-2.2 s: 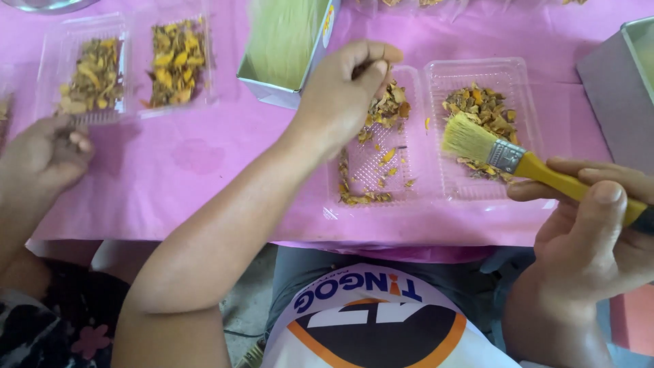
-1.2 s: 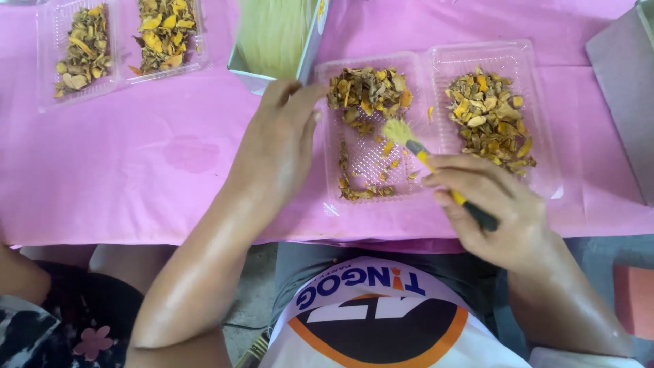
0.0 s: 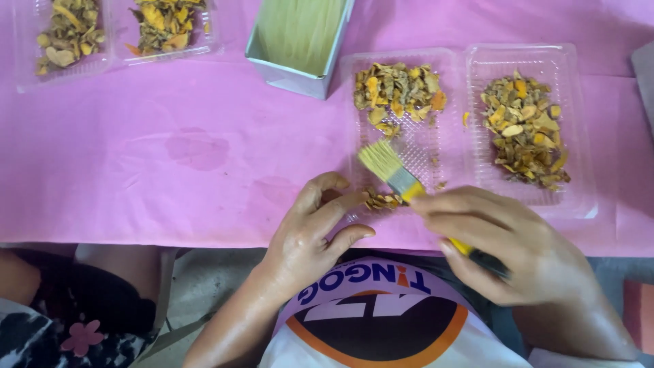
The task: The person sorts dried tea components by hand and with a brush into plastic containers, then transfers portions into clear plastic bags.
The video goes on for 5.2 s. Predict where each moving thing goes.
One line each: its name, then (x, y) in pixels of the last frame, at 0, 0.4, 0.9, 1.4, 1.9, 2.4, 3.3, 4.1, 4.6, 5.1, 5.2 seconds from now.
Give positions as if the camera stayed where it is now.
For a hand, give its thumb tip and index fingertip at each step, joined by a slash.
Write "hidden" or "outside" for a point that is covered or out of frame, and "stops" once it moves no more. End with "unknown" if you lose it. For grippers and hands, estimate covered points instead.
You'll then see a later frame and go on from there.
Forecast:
yellow-handled paintbrush: (423, 201) (448, 204) (463, 226) (449, 226) (533, 190) (522, 187) (526, 176) (574, 182) (542, 193) (572, 189) (572, 189)
pinch of dried tea pieces: (382, 199) (382, 199) (382, 199) (382, 199) (421, 189) (429, 195) (442, 192) (420, 136) (416, 159) (429, 75) hidden
left hand: (369, 234)/(362, 194) (369, 230)/(361, 196) (370, 231)/(362, 193) (369, 226)/(358, 187) (399, 211)/(427, 197) (405, 196)/(424, 203) (442, 207)/(407, 204) (419, 143)/(428, 132) (421, 153)/(431, 137) (422, 74)/(435, 84) (406, 94)/(409, 91)
right hand: (443, 245)/(426, 227) (461, 234)/(446, 219) (492, 258)/(466, 247) (476, 263)/(450, 250) (577, 230)/(563, 208) (546, 209)/(535, 196) (559, 197)/(552, 179) outside/(649, 177) (625, 203)/(597, 186) outside/(614, 193) outside/(616, 191)

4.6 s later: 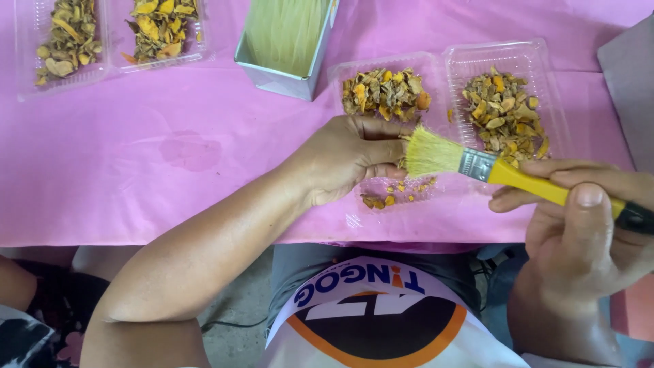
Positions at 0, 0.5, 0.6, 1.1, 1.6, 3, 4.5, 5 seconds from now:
yellow-handled paintbrush: (521, 180) (551, 177) (552, 178) (556, 175) (528, 157) (509, 151) (492, 146) (538, 158)
pinch of dried tea pieces: (405, 155) (415, 76) hidden hidden hidden hidden hidden hidden
left hand: (407, 148)/(418, 133) (406, 74)/(420, 83) (393, 94)/(396, 91) (396, 172)/(405, 174) (412, 169)/(414, 170) (360, 202)/(357, 211) (361, 208)/(366, 198) (392, 169)/(407, 160)
right hand: (595, 184)/(572, 172) (629, 189)/(591, 180) (633, 189)/(593, 179) (631, 191)/(601, 184) (574, 157)/(555, 153) (547, 147)/(534, 143) (518, 143)/(507, 140) (619, 185)/(586, 160)

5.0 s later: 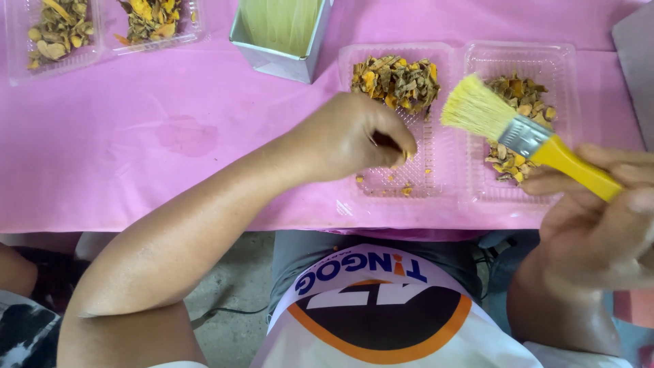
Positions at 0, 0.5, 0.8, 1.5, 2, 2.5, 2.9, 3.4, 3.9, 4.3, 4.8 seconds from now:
yellow-handled paintbrush: (562, 158) (519, 203) (539, 190) (534, 180) (537, 180) (520, 188) (532, 184) (533, 186) (531, 188) (533, 187) (524, 195)
left hand: (401, 162)/(418, 153) (410, 100)/(417, 81) (387, 66)/(396, 76) (401, 188)/(395, 195) (388, 179)/(393, 186) (417, 59)/(420, 66) (372, 154)/(363, 185) (377, 177)/(373, 185) (387, 177)/(384, 189) (383, 177)/(383, 191) (437, 60)/(429, 71)
right hand: (652, 194)/(615, 163) (576, 214)/(552, 201) (605, 206)/(583, 191) (589, 187)/(572, 179) (606, 193)/(587, 182) (572, 198)/(547, 181) (586, 191)/(570, 183) (589, 199)/(568, 190) (581, 201)/(567, 187) (584, 200)/(566, 188) (577, 209)/(553, 192)

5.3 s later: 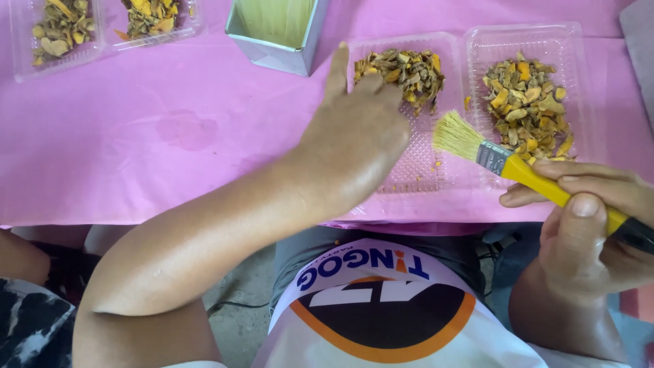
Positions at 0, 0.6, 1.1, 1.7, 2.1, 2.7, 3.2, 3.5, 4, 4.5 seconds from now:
yellow-handled paintbrush: (533, 179) (536, 180) (540, 185) (542, 195) (547, 194) (533, 203) (480, 122) (495, 141) (562, 45) (585, 40)
left hand: (375, 145)/(371, 169) (352, 180)/(370, 186) (350, 182)/(377, 174) (358, 169)/(373, 167) (353, 143)/(373, 146) (414, 47)/(418, 51) (392, 34)/(395, 3) (350, 76)/(387, 8) (352, 49)/(371, 12) (322, 70)/(344, 75)
right hand: (589, 188)/(570, 179) (588, 190)/(570, 177) (594, 195)/(571, 191) (597, 211)/(573, 196) (604, 209)/(580, 198) (572, 211)/(553, 200) (506, 112)/(479, 117) (532, 110)/(497, 110) (601, 48)/(571, 33) (612, 81)/(590, 54)

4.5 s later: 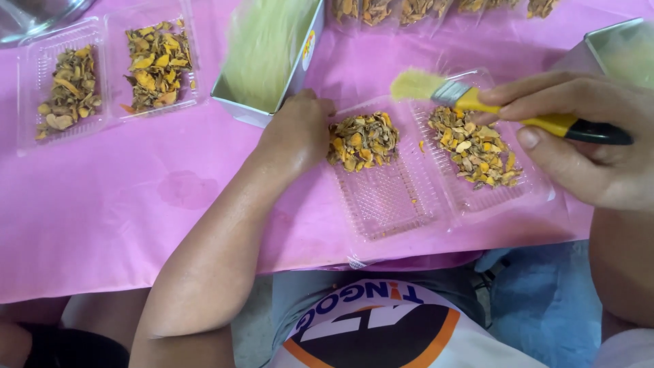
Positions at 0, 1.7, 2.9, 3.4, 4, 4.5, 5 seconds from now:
yellow-handled paintbrush: (496, 104) (301, 154) (301, 154) (301, 154) (301, 154) (301, 154) (293, 148)
clear clamshell container of dried tea pieces: (423, 155) (426, 164) (393, 187) (367, 143) (372, 133) stops
metal loaf tin of plastic bags: (270, 59) (270, 59) (270, 59) (270, 59) (288, 24) (278, 33) (279, 24)
left hand: (306, 129)/(325, 132) (319, 129)/(327, 122) (334, 102)/(348, 79) (336, 99)/(352, 74) (296, 54)/(301, 20) (260, 72)/(259, 39) (270, 63)/(267, 25)
right hand: (524, 129)/(505, 111) (444, 332)/(423, 273) (444, 179)/(416, 183) (376, 135)/(379, 141) (384, 228)/(342, 214) (325, 172)/(299, 161) (299, 145)/(283, 139)

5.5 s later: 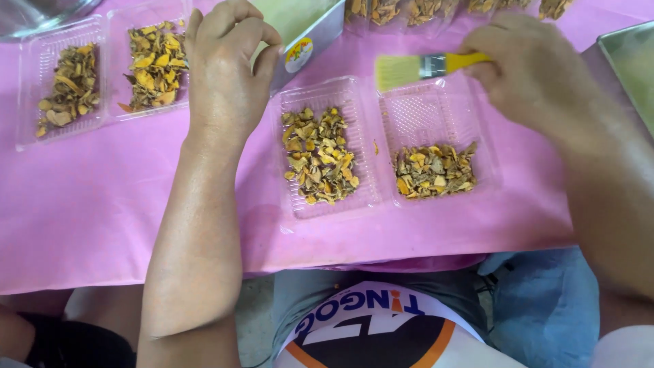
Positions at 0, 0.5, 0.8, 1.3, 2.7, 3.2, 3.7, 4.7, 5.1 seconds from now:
yellow-handled paintbrush: (455, 62) (438, 82) (445, 86) stops
metal loaf tin of plastic bags: (286, 36) (266, 48) stops
small clear plastic bag: hidden hidden hidden hidden hidden hidden hidden (421, 15) (406, 50)
left hand: (267, 50)/(272, 47) (313, 55)/(321, 58) (325, 71)/(341, 70) (336, 91)/(348, 83) (327, 96)/(350, 84) (327, 96)/(349, 84) (343, 93)/(352, 90) (430, 98)/outside (410, 103)/outside
right hand: (465, 64)/(457, 53) (450, 86)/(436, 73) (395, 169)/(418, 172) (391, 167)/(413, 179) unknown

